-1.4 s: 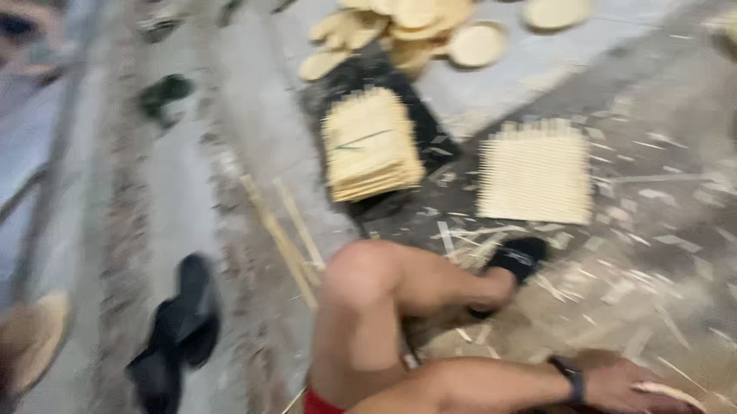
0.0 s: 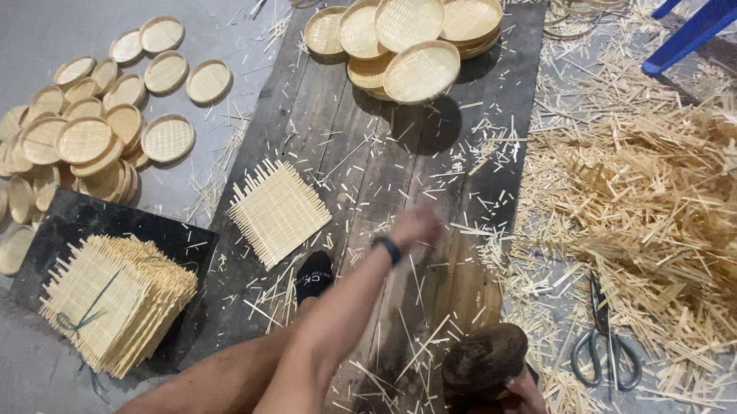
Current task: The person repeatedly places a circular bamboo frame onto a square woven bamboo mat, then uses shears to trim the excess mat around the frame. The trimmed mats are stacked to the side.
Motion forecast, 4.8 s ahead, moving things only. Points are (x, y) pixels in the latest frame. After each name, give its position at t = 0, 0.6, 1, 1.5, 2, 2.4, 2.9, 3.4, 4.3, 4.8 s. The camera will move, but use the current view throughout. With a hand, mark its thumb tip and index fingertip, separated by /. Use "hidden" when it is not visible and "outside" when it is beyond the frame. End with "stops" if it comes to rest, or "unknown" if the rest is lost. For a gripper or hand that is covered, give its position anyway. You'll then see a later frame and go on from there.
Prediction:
round woven bamboo tray: (421, 71) (428, 87) (429, 91) (467, 132) hidden hidden hidden hidden hidden hidden
dark round wooden mold: (485, 359) (450, 328) (451, 345) (451, 345) (452, 330) (442, 306) (436, 337) hidden hidden hidden
woven bamboo mat: (279, 214) (279, 214) (279, 214) (279, 214) (279, 214) (280, 209) (423, 269) (442, 307) (445, 328) (445, 328)
left hand: (433, 217)/(439, 219) (424, 268)/(413, 270) (419, 110)/(397, 106) (430, 129)/(429, 130) (345, 230)/(333, 197) (300, 238)/(295, 234) (397, 307)/(412, 295) (402, 298)/(396, 290) unknown
right hand: (509, 373)/(498, 343) (480, 340)/(482, 338) (486, 372)/(484, 371) (486, 371)/(481, 371) (484, 359)/(487, 354) (468, 338)/(463, 344) (509, 319)/(492, 314) (475, 325)/(482, 319) outside outside

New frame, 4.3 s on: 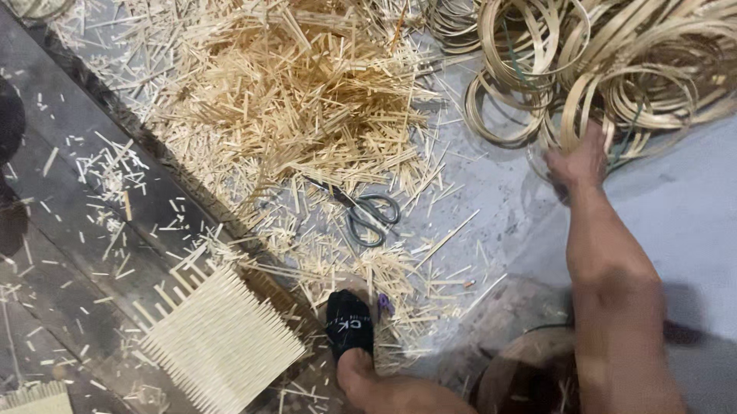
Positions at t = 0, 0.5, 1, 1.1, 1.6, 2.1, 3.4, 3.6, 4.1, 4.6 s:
bunch of bamboo rings: (610, 115) (579, 136) (470, 206) (452, 222) (440, 214) stops
thin bamboo ring: hidden hidden hidden hidden hidden hidden (192, 346) (215, 353) (223, 301) (239, 300)
right hand: (545, 148)/(594, 119) (527, 179)/(557, 147) (428, 243)/(439, 234) (416, 260)/(427, 245) (477, 199)/(494, 184) (409, 193)/(404, 188) (190, 266)/(196, 291) (191, 286)/(216, 303) (253, 264)/(257, 253) (263, 267)/(267, 254)

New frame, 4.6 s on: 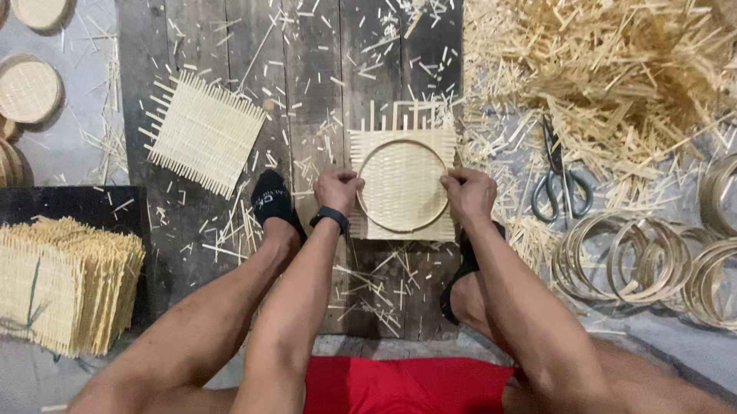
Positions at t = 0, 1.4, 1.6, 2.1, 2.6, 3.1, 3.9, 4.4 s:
dark round wooden mold: hidden hidden hidden hidden hidden hidden (404, 192) (415, 179)
woven bamboo mat: (402, 184) (402, 184) (402, 184) (402, 184) (414, 169) (406, 189) (426, 216) (437, 141)
thin bamboo ring: (403, 185) (405, 186) (406, 186) (405, 192) (414, 186) (407, 200) hidden hidden
large metal shears: (557, 173) (557, 173) (557, 173) (557, 173) (557, 173) (557, 173) (554, 172) (536, 203)
left hand: (360, 179)/(354, 173) (363, 186)/(355, 181) (363, 185)/(356, 180) (372, 181)/(365, 172) (400, 149)/(402, 146) (399, 148)/(395, 153) (395, 239)/(404, 215) (437, 206)/(420, 150)
right hand: (444, 177)/(453, 170) (447, 178)/(454, 173) (447, 178)/(454, 173) (419, 205)/(428, 169) (389, 230)/(387, 193) (414, 155)/(413, 157) (536, 200)/(561, 191) (525, 226)/(520, 223)

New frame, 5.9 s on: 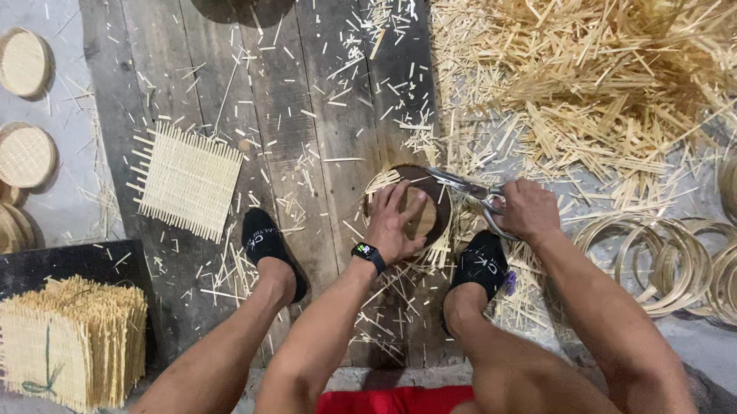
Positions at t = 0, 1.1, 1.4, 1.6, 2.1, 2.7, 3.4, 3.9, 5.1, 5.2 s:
dark round wooden mold: (410, 208) (407, 213) (410, 217) (406, 209) (407, 214) (405, 210) (404, 217) (402, 220) (408, 232) (406, 232)
woven bamboo mat: (389, 181) (390, 179) (398, 179) (406, 173) (426, 177) (409, 167) hidden hidden hidden hidden
large metal shears: (481, 195) (474, 193) (467, 195) (478, 192) (471, 192) (473, 193) (468, 195) (474, 190) (536, 161) (536, 161)
left hand: (421, 243)/(426, 196) (411, 246)/(420, 196) (403, 252)/(427, 201) (430, 232)/(405, 182) (413, 241)/(419, 196) (431, 231)/(416, 189) (413, 249)/(426, 194) (404, 262)/(432, 215) (374, 193)/(368, 190) (368, 214)/(362, 208)
right hand: (478, 206)/(507, 192) (485, 198)/(499, 189) (484, 206)/(501, 186) (484, 201)/(503, 186) (479, 202)/(504, 186) (485, 203)/(501, 197) (484, 204)/(498, 194) (485, 202)/(502, 204) (443, 229)/(456, 219) (443, 233)/(452, 227)

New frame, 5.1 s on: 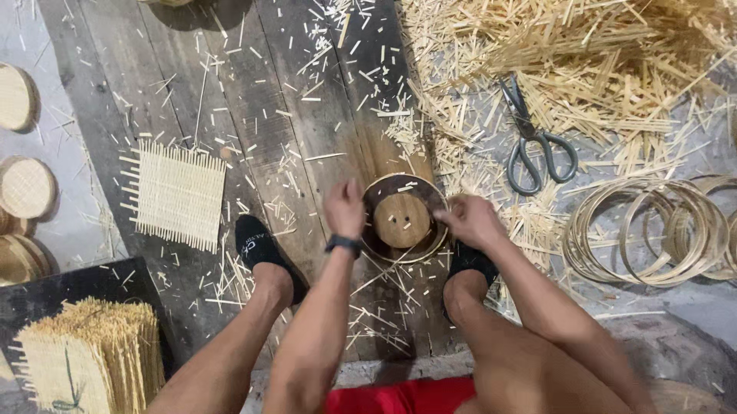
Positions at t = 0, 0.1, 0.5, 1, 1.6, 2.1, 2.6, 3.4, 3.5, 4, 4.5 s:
dark round wooden mold: (403, 219) (403, 218) (403, 213) (398, 199) (444, 198) (455, 209) (401, 191) (389, 194) (389, 194) hidden hidden
woven bamboo mat: hidden hidden hidden hidden (379, 183) outside hidden hidden hidden hidden hidden
woven bamboo mat: (179, 195) (179, 195) (179, 195) (179, 195) (179, 195) (179, 195) (179, 195) (155, 168) (233, 125) (387, 192) (375, 202)
thin bamboo ring: (404, 219) (403, 218) (404, 215) (398, 201) (379, 183) outside hidden hidden hidden hidden hidden
left hand: (364, 182)/(359, 179) (362, 204)/(355, 199) (364, 211)/(360, 208) (376, 223)/(379, 219) (340, 180)/(343, 180) (241, 42)/(279, 58) (363, 174)/(365, 170) (199, 176)/(195, 173) (270, 194)/(265, 178) (350, 207)/(329, 201) (341, 220)/(336, 216)
right hand: (438, 211)/(452, 199) (438, 216)/(448, 208) (442, 206)/(446, 205) (434, 210)/(438, 211) (468, 195)/(449, 182) (482, 205)/(464, 197) (434, 180)/(431, 184) (444, 189)/(439, 196) (452, 175)/(441, 179) (427, 194)/(435, 183) (419, 202)/(431, 196)

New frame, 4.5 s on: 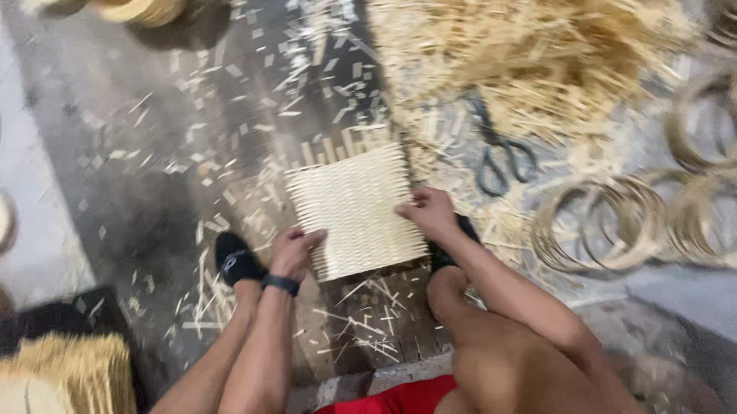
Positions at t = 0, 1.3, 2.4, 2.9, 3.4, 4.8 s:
woven bamboo mat: (355, 212) (366, 182) (366, 182) (366, 182) (366, 182) (385, 178)
thin bamboo ring: hidden (423, 192) (360, 200) (361, 188) (362, 189) (377, 189)
left hand: (323, 232)/(317, 228) (313, 157)/(330, 169) (290, 175)/(302, 189) (317, 196)/(309, 187) (319, 197)/(311, 193) (353, 159)/(350, 148)
right hand: (397, 209)/(408, 202) (500, 143)/(490, 134) (413, 145)/(403, 158) (401, 168)/(404, 159) (402, 169)/(405, 164) (362, 253)/(354, 206)

